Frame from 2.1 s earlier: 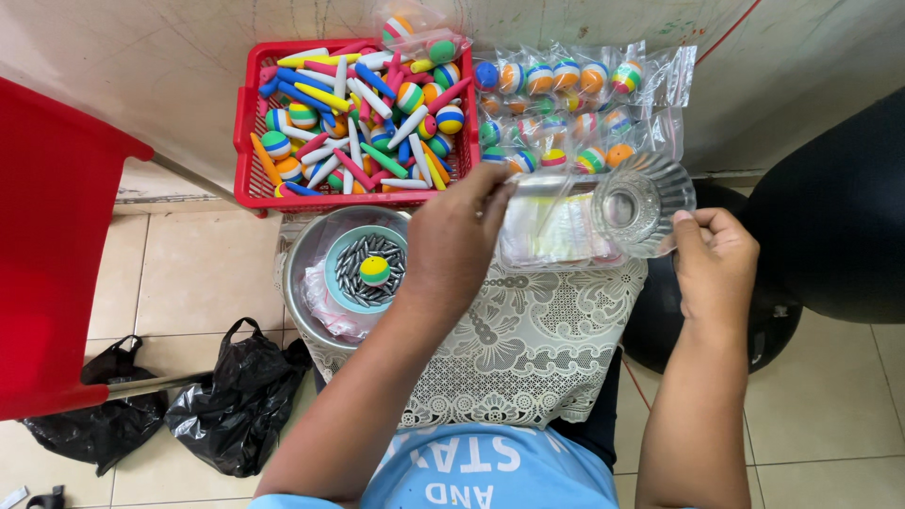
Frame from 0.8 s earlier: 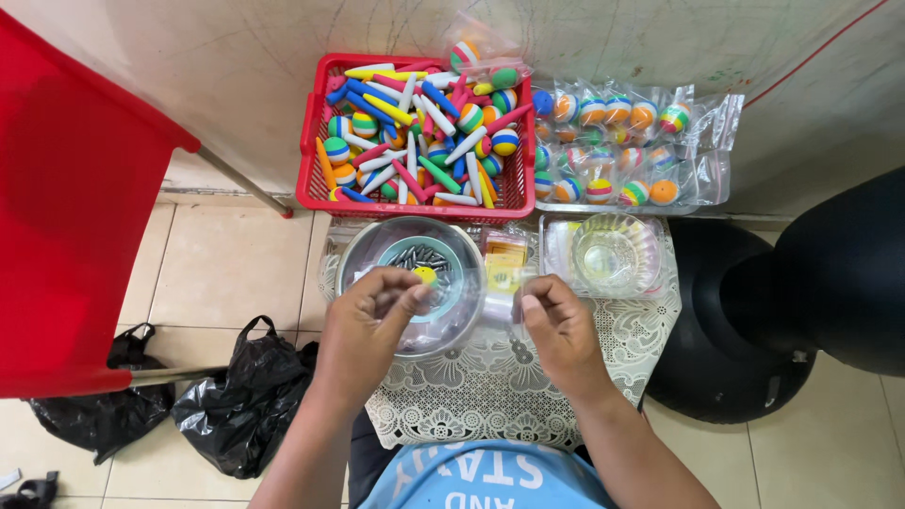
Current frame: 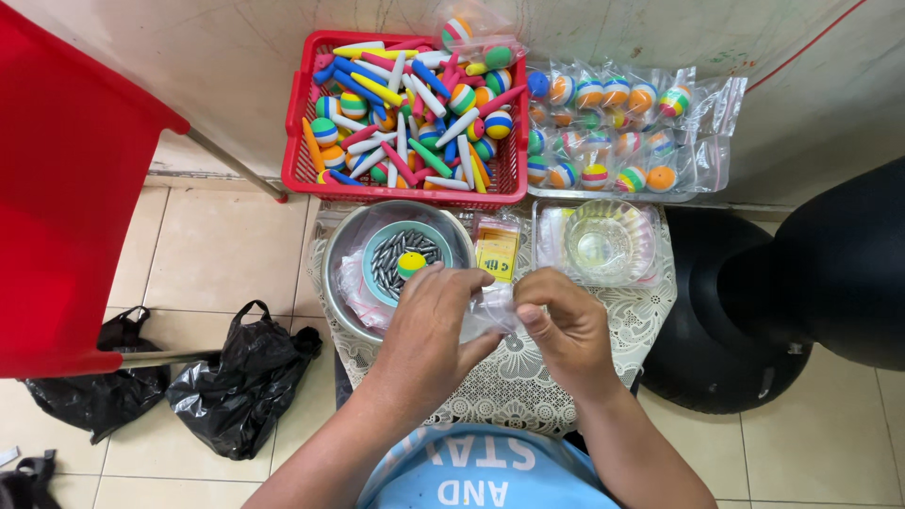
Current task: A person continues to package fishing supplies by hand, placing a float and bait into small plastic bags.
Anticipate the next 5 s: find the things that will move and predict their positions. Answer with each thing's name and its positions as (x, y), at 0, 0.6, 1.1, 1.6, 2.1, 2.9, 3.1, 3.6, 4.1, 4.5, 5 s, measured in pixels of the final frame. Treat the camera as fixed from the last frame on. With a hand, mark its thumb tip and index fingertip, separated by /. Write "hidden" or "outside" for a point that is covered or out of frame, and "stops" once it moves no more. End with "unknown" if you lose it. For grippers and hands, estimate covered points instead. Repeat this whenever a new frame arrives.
small clear zip bag: (493, 314) (487, 319) (477, 314) (465, 310) (457, 319) (350, 299) (357, 301) (404, 291) (435, 297) (441, 268) (440, 279)
yellow-topped striped ball float: (412, 264) (412, 264) (412, 264) (412, 264) (412, 264) (412, 264) (410, 265) (447, 271) (423, 303) (434, 280) (415, 288)
left hand: (504, 333)/(489, 282) (510, 340)/(493, 292) (451, 312)/(444, 293) (419, 334)/(416, 325) (449, 326)/(455, 294) (382, 309)/(343, 267) (390, 311)/(349, 271) (428, 307)/(394, 262) (462, 319)/(438, 263) (440, 305)/(419, 236) (462, 305)/(444, 281)
right hand: (522, 308)/(515, 322) (488, 351)/(491, 338) (528, 326)/(515, 319) (521, 327)/(501, 319) (448, 364)/(427, 339) (424, 279)/(421, 252) (411, 287)/(408, 255) (447, 299)/(474, 255) (443, 306)/(434, 302) (483, 290)/(466, 284) (470, 299)/(462, 282)

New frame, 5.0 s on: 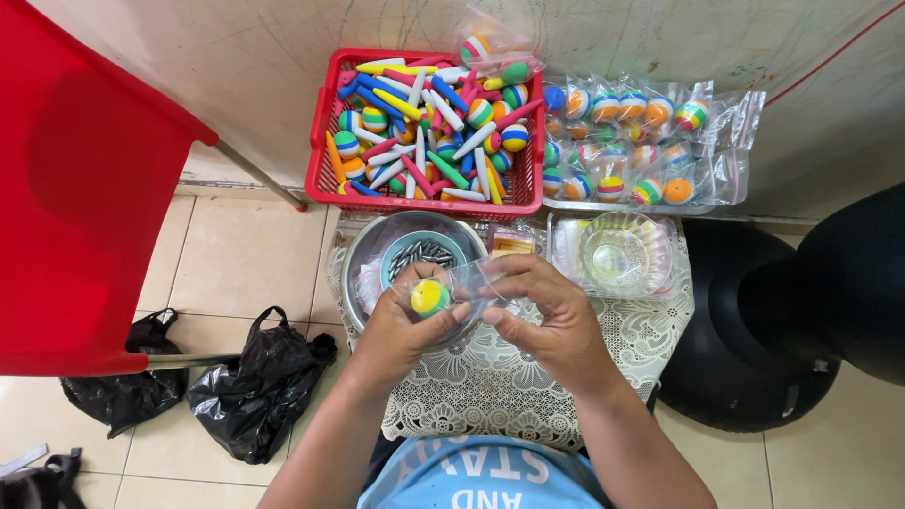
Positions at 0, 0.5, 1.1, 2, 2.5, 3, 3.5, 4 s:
small clear zip bag: (455, 288) (471, 301) (479, 306) (484, 319) (486, 321) (488, 326) (485, 300) (464, 278)
yellow-topped striped ball float: (430, 297) (450, 307) (448, 312) (461, 324) (465, 325) (455, 305) (444, 284) (433, 263)
left hand: (476, 314)/(459, 290) (468, 312)/(466, 297) (499, 296)/(498, 279) (505, 307)/(502, 305) (505, 310)/(500, 311) (500, 307)/(497, 308) (474, 280)/(469, 282) (467, 243)/(459, 244)
right hand: (484, 309)/(477, 292) (502, 292)/(487, 295) (509, 299)/(488, 302) (508, 313)/(504, 308) (503, 318)/(499, 315) (504, 313)/(502, 313) (477, 293)/(477, 292) (486, 294)/(482, 297)

